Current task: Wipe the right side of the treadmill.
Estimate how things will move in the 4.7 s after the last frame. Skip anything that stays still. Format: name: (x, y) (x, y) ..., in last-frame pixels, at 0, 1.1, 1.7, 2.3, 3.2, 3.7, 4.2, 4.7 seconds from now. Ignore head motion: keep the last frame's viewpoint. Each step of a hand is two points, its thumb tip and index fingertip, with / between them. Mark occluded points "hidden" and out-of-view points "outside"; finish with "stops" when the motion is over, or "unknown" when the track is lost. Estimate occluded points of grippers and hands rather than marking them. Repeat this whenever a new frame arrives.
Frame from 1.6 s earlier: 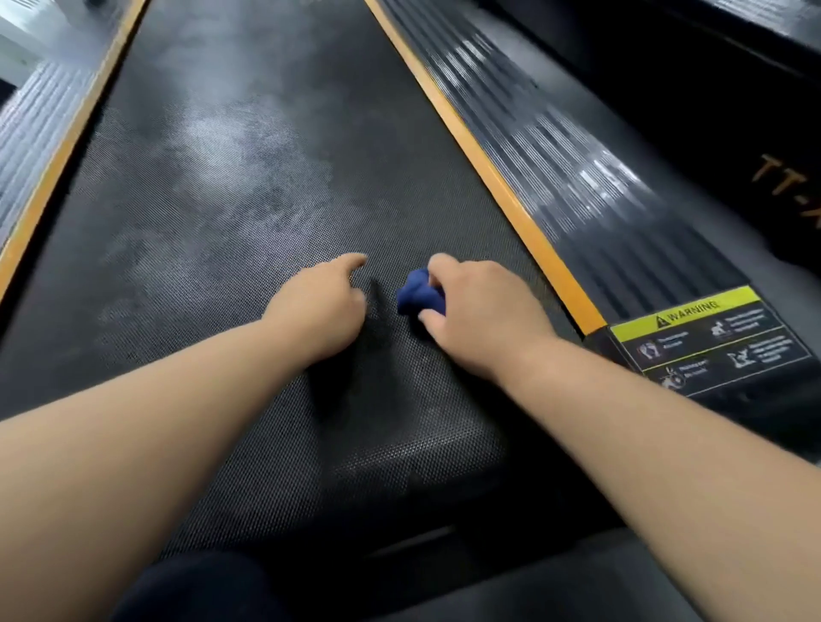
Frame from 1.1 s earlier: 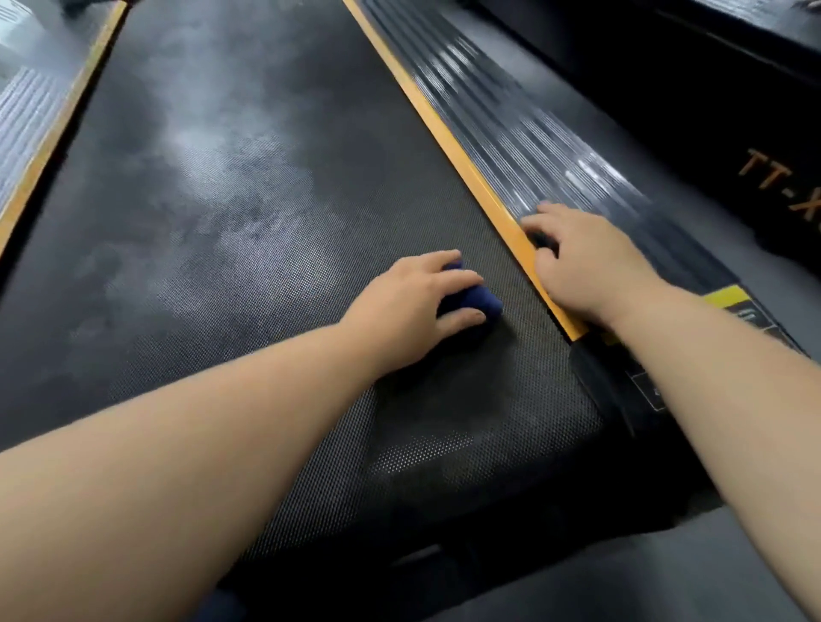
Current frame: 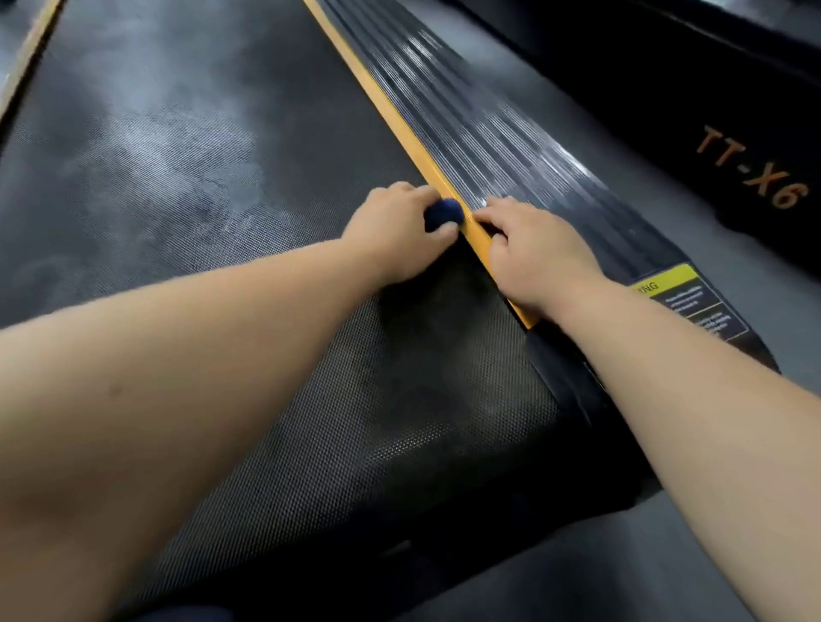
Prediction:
dark blue cloth: (443, 214) (440, 265) (419, 198) (456, 275) (494, 321) (502, 354) (510, 384) (506, 353)
left hand: (446, 221)/(436, 207) (438, 273)/(453, 249) (422, 205)/(431, 188) (458, 290)/(475, 266) (499, 332)/(513, 307) (514, 371)/(509, 341) (504, 396)/(509, 374) (511, 371)/(507, 345)
right hand: (498, 233)/(472, 206) (498, 231)/(475, 214) (496, 232)/(474, 216) (499, 230)/(475, 209) (554, 282)/(528, 245) (557, 287)/(525, 258) (561, 291)/(528, 272) (564, 295)/(531, 283)

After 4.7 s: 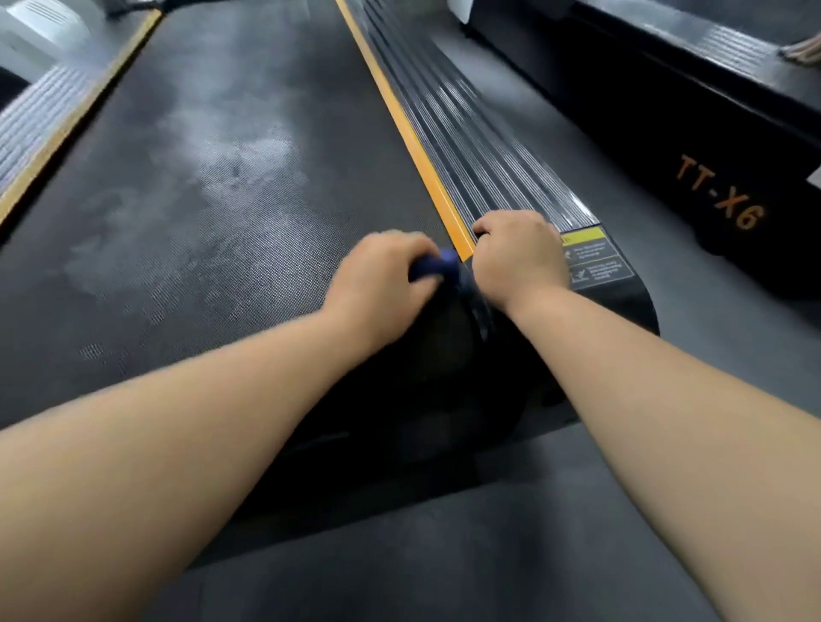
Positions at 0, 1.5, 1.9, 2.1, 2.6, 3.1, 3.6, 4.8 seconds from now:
dark blue cloth: (435, 267) (331, 319) (352, 309) (420, 276) (410, 250) (396, 247) (362, 254) (376, 270)
left hand: (435, 279)/(438, 264) (310, 301)/(315, 266) (310, 305)/(314, 266) (307, 307)/(313, 268) (304, 311)/(304, 270) (292, 305)/(280, 265) (272, 293)/(284, 263) (249, 326)/(256, 288)
right hand: (491, 237)/(473, 232) (340, 334)/(357, 324) (355, 322)/(367, 297) (421, 293)/(441, 275) (408, 256)/(428, 250) (402, 247)/(420, 246) (363, 255)/(378, 253) (392, 282)/(394, 270)

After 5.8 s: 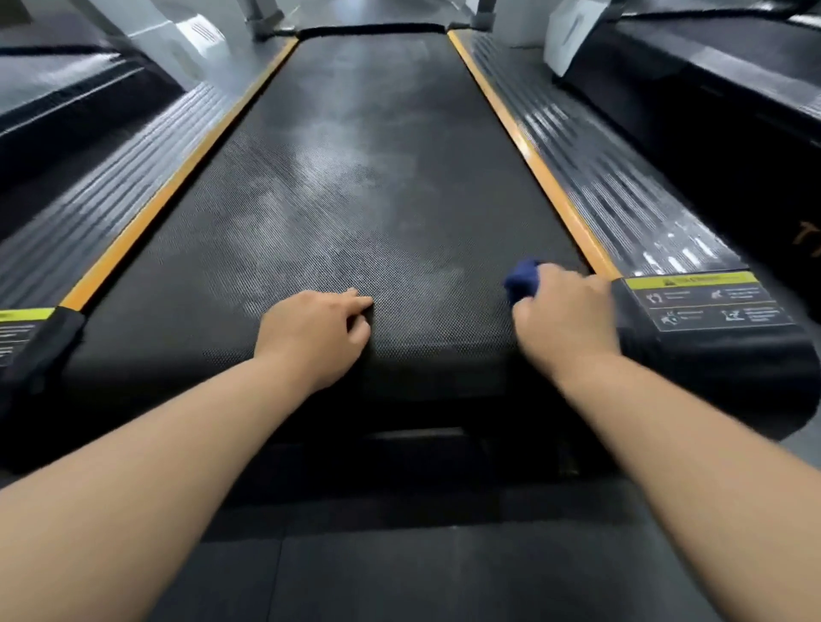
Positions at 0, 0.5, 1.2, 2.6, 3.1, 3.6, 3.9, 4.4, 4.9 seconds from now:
dark blue cloth: (522, 280) (455, 285) (433, 286) (482, 291) (405, 322) (358, 293) (354, 240) (394, 266) (392, 287)
left hand: (363, 310)/(374, 289) (340, 324)/(355, 302) (349, 324)/(349, 296) (341, 327)/(344, 294) (423, 342)/(417, 296) (371, 296)/(372, 283) (360, 244)/(360, 232) (402, 266)/(404, 255) (394, 293)/(400, 278)
right hand: (542, 292)/(548, 283) (469, 294)/(475, 281) (445, 297)/(439, 281) (489, 308)/(492, 279) (459, 265)/(454, 278) (461, 270)/(455, 279) (461, 277)/(451, 276) (465, 304)/(443, 275) (468, 302)/(444, 278)

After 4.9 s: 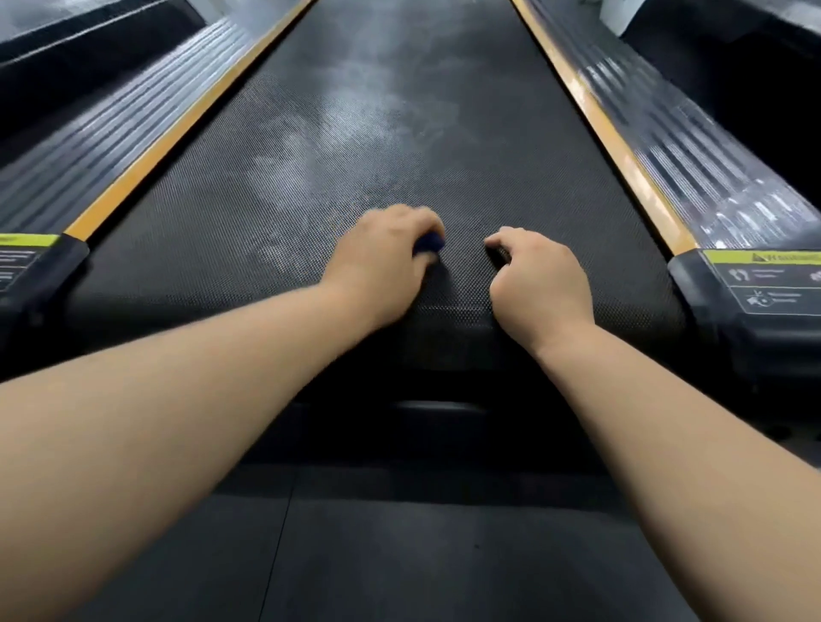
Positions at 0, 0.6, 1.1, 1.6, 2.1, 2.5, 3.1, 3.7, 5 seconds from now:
dark blue cloth: (427, 242) (358, 262) (235, 217) (158, 242) (205, 244) (200, 248) (167, 232) (82, 279) (133, 239)
left hand: (429, 249)/(437, 233) (363, 271)/(374, 248) (248, 225)/(248, 206) (178, 253)/(182, 232) (207, 256)/(215, 230) (204, 253)/(210, 228) (171, 237)/(156, 176) outside/(21, 246) outside/(26, 249)
right hand: (513, 266)/(486, 237) (481, 266)/(461, 255) (409, 280)/(394, 267) (402, 279)/(391, 268) (419, 279)/(402, 266) (392, 281)/(377, 263) (192, 256)/(184, 206) (66, 299)/(69, 267) (149, 241)/(129, 227)

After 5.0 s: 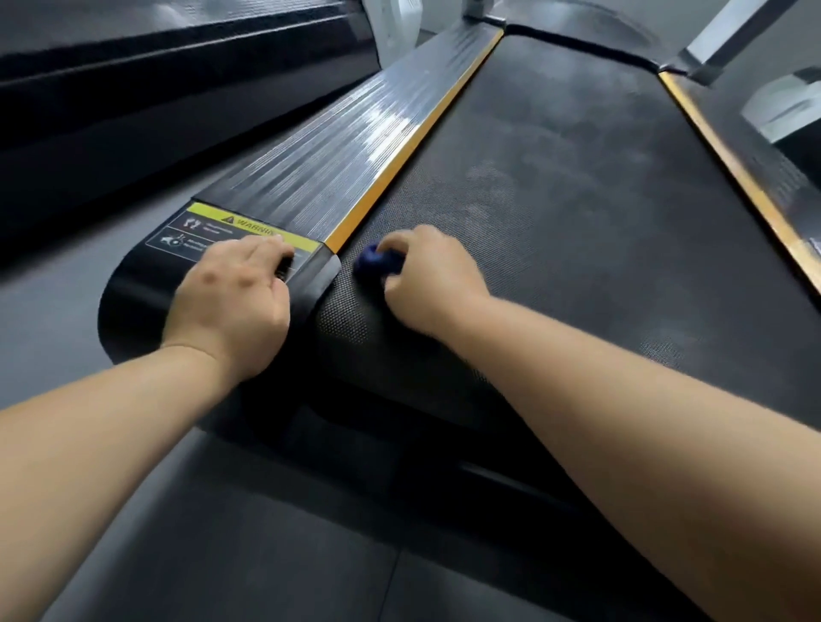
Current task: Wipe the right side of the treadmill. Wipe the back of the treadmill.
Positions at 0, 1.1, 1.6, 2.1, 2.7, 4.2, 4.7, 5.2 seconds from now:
dark blue cloth: (377, 263) outside outside (816, 498) outside (684, 442) (662, 427) (602, 406)
left hand: (272, 276)/(288, 246) (678, 480)/(676, 429) (753, 520)/(737, 446) (737, 515)/(719, 426) (687, 504)/(699, 423) (666, 499)/(695, 454) (631, 501)/(630, 454) (596, 453)/(609, 424)
right hand: (393, 271)/(374, 250) outside outside (808, 554)/outside outside (817, 481)/(814, 451) (728, 453)/(697, 416) (713, 466)/(691, 432)

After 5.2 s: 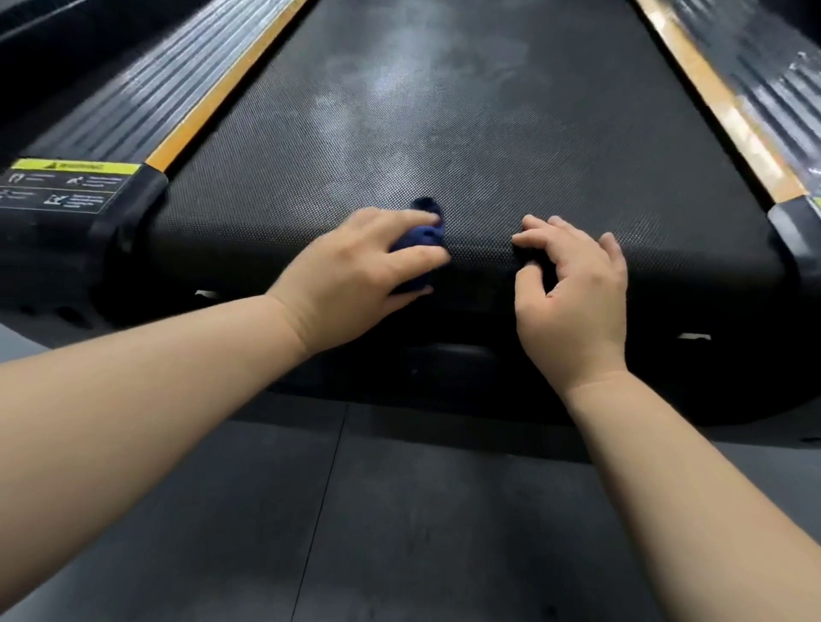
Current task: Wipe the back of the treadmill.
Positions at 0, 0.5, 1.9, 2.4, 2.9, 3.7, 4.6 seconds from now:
dark blue cloth: (419, 239) (327, 241) (161, 243) (485, 243) (704, 341) (655, 346) (623, 334)
left hand: (424, 283)/(433, 254) (331, 272)/(339, 244) (140, 259)/(159, 229) (470, 277)/(488, 215) (657, 270)/(707, 234) (596, 321)/(648, 251) (536, 272)/(531, 228)
right hand: (532, 264)/(512, 240) (466, 259)/(448, 229) (345, 276)/(330, 234) (587, 310)/(571, 273) (682, 364)/(699, 369) (622, 346)/(668, 335) (622, 333)/(630, 337)

